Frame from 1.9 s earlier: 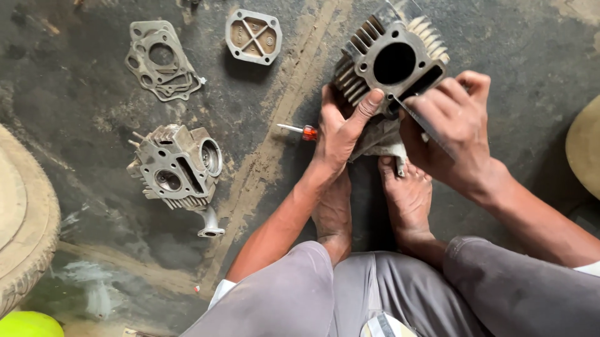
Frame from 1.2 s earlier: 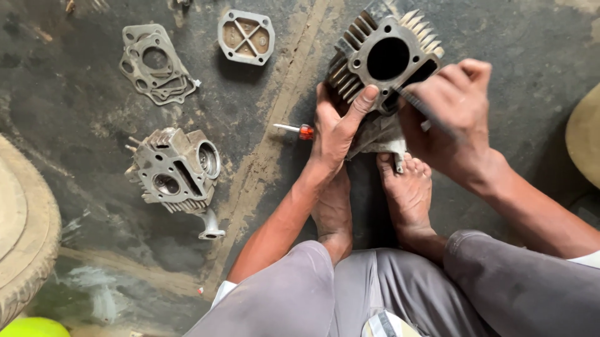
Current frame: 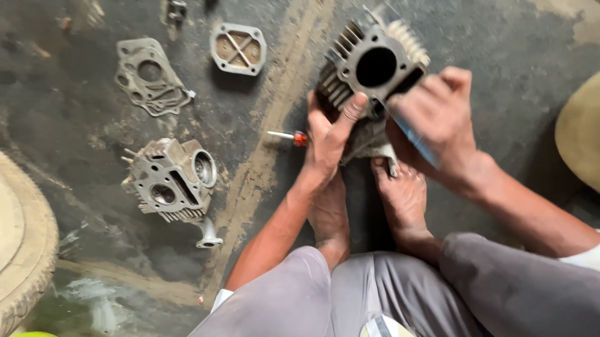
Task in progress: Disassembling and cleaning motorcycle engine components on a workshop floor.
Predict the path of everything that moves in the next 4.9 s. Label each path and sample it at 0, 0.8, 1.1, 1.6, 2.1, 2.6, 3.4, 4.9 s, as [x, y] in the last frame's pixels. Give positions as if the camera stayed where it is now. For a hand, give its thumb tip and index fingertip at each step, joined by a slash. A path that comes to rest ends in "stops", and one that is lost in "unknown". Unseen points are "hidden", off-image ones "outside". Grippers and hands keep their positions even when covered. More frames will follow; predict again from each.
blue hacksaw blade: [412, 137] [420, 112] [402, 137] [393, 146] [402, 149] [396, 150] [397, 143] [360, 117]
left hand: [361, 101]/[341, 83] [374, 103]/[373, 89] [293, 92]/[289, 86] [324, 105]/[319, 91] [319, 112]/[325, 101] [319, 111]/[323, 101] [314, 110]/[315, 92] unknown
right hand: [397, 106]/[397, 104] [394, 105]/[397, 97] [387, 112]/[388, 105] [382, 109]/[385, 108] [385, 116]/[384, 108] [380, 132]/[374, 116] [386, 125]/[381, 106] [362, 118]/[364, 107]

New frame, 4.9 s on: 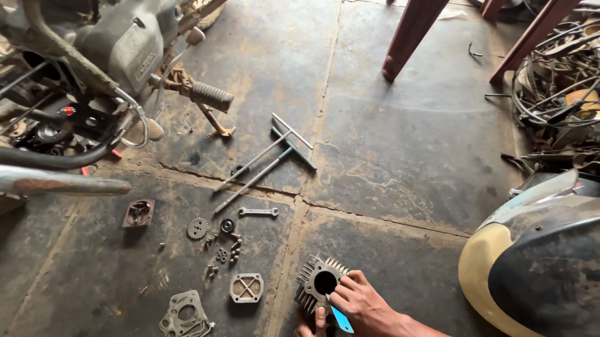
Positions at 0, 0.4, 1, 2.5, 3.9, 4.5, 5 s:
blue hacksaw blade: [340, 317] [345, 317] [354, 307] [369, 317] [364, 309] [373, 313] [383, 321]
right hand: [343, 319]/[340, 308] [349, 316]/[347, 307] [347, 306]/[341, 291] [363, 319]/[350, 306] [350, 296]/[333, 280] [357, 296]/[340, 284] [361, 294]/[344, 285]

